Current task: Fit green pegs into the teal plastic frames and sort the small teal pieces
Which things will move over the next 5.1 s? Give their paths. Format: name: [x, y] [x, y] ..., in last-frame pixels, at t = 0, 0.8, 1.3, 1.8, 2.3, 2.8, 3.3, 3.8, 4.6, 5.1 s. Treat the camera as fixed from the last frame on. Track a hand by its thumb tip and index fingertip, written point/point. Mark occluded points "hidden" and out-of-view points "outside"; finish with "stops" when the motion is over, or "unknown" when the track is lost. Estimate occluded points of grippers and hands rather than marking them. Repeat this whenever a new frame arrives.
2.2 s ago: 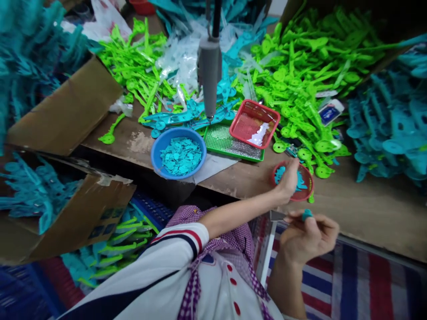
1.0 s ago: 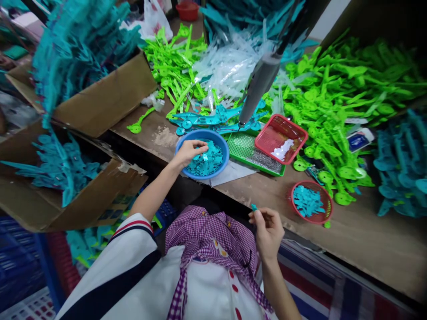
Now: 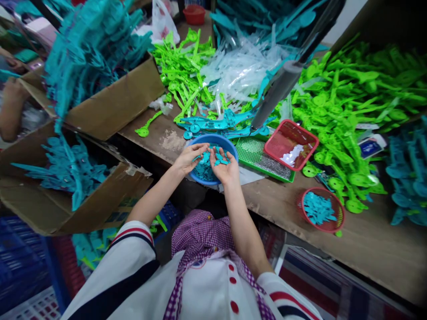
handful of small teal pieces: [220, 159] [222, 169] [236, 173] [257, 183] [338, 217] hidden hidden hidden hidden hidden
handful of small teal pieces: hidden [199, 160] [196, 179] [228, 153] [252, 199] [250, 199] [249, 200] [249, 202] [246, 203] [237, 188]
left hand: [211, 146]/[209, 145] [207, 146]/[208, 146] [196, 169]/[207, 165] [230, 142]/[243, 135] [260, 189]/[264, 191] [254, 186]/[267, 183] unknown
right hand: [225, 152]/[222, 149] [219, 161]/[220, 156] [244, 162]/[234, 156] [263, 172]/[257, 168] [345, 204]/[334, 208] [302, 207]/[296, 199] [255, 192]/[252, 183] [254, 192]/[247, 184] [249, 195]/[243, 187] [240, 179]/[233, 172]

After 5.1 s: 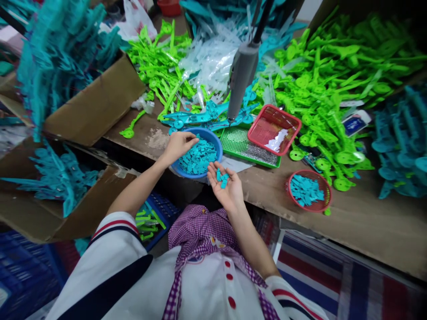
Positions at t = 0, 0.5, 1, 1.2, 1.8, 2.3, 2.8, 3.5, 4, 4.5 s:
a few small teal pieces: hidden hidden hidden hidden hidden [200, 149] [198, 149] [198, 151] [214, 171] [315, 187]
left hand: [198, 141]/[198, 141] [222, 168]/[225, 161] [205, 159]/[210, 149] [203, 154]/[206, 152] [196, 146]/[194, 140] [198, 150]/[199, 144] [197, 150]/[198, 145] [198, 152]/[198, 148] [220, 168]/[217, 162] [314, 187]/[322, 186]
right hand: [225, 170]/[217, 164] [229, 160]/[225, 157] [324, 188]/[326, 180] [291, 189]/[287, 181] [227, 178]/[222, 176] [201, 153]/[203, 151] [210, 150]/[209, 146] [211, 154]/[210, 154] [254, 194]/[250, 193] [301, 219]/[294, 214]

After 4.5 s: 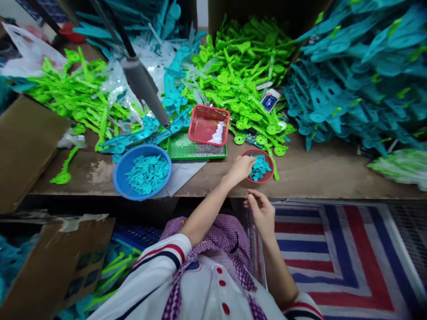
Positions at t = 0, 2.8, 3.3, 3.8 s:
small round red basket: [258, 166] [254, 166] [270, 160] [270, 160]
rectangular red basket with white parts: [209, 125] [209, 125] [209, 125] [215, 131]
right hand: [251, 195]/[248, 192] [254, 184]/[255, 176] [235, 167]/[231, 158] [224, 155]/[221, 151]

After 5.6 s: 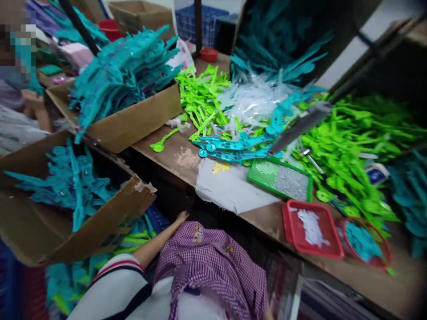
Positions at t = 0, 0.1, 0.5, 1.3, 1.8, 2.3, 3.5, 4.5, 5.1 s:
long teal plastic frame: hidden hidden hidden hidden hidden hidden [71, 183] [161, 125] [213, 165]
crumpled whitish plastic scrap: [177, 124] [177, 124] [177, 124] [177, 124] [177, 124] [180, 116] hidden hidden hidden
left hand: [193, 214]/[194, 215] [192, 212]/[195, 211] [223, 164]/[231, 154] [154, 158]/[157, 153] [154, 153]/[160, 151] [175, 117]/[174, 115] [96, 202]/[91, 196] [175, 198]/[167, 191] unknown

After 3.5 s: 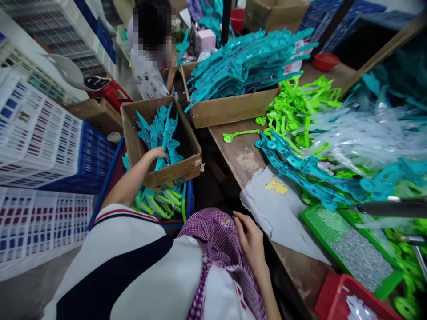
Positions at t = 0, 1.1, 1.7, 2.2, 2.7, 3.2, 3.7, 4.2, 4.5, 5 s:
rectangular red basket with white parts: [360, 304] [360, 304] [360, 304] [360, 304] [360, 304] [360, 304] [360, 304] [360, 304] outside outside
long teal plastic frame: [165, 135] [255, 124] [281, 182] [269, 173] [250, 175] [315, 215] [381, 236] [277, 271] [274, 261] [281, 242]
left hand: [171, 156]/[169, 149] [229, 189]/[227, 179] unknown
right hand: [238, 227]/[233, 220] [248, 207]/[262, 190] [254, 198]/[252, 191] [254, 194]/[251, 187] [233, 190]/[231, 184] [266, 220]/[262, 211] [343, 252]/[342, 245] [282, 262]/[269, 254] [333, 287]/[332, 275] [314, 288]/[332, 282]

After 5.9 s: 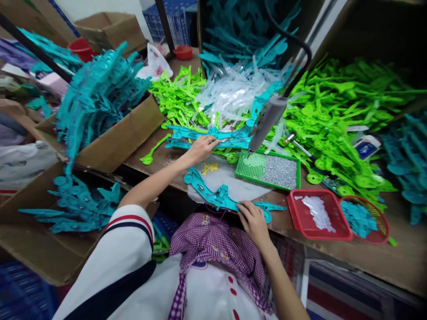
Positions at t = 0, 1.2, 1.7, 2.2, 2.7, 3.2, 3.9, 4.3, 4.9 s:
long teal plastic frame: [225, 200] [224, 200] [223, 193] [224, 194] [220, 203] [203, 187] [213, 185] [213, 190] [236, 190]
small stack of teal plastic frames: [209, 139] [34, 79] [76, 84] [77, 97] [77, 97] [77, 97] hidden hidden hidden
left hand: [211, 148]/[220, 143] [72, 82]/[52, 71] [78, 82]/[75, 92] unknown
right hand: [240, 213]/[237, 205] [239, 215]/[237, 206] [242, 207]/[239, 201] [260, 215]/[260, 207] [228, 242]/[229, 229] [214, 185]/[210, 179] [233, 188]/[231, 191] [241, 220]/[240, 207] [265, 212]/[258, 203]

